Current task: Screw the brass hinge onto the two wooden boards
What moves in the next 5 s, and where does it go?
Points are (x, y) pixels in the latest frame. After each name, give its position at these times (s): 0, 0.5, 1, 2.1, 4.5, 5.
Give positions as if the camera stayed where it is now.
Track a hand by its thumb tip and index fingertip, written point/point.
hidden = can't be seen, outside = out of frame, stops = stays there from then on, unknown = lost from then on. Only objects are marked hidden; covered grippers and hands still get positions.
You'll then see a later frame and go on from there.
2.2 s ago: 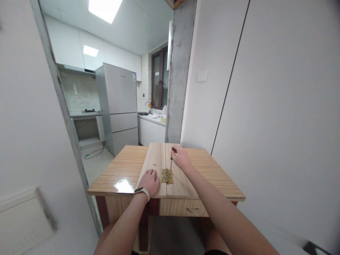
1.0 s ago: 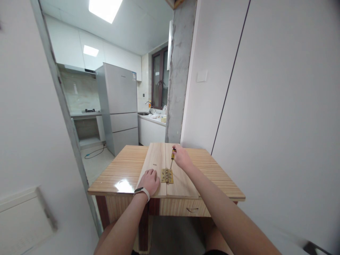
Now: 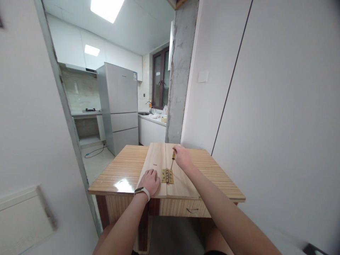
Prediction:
small metal screw: (171, 170) (171, 170) (171, 170) hidden (155, 164) (155, 164)
right hand: (175, 151)/(173, 150) (174, 153)/(172, 149) (174, 150)/(171, 146) (171, 166)/(170, 166) (163, 145)/(162, 154) (161, 146)/(160, 151)

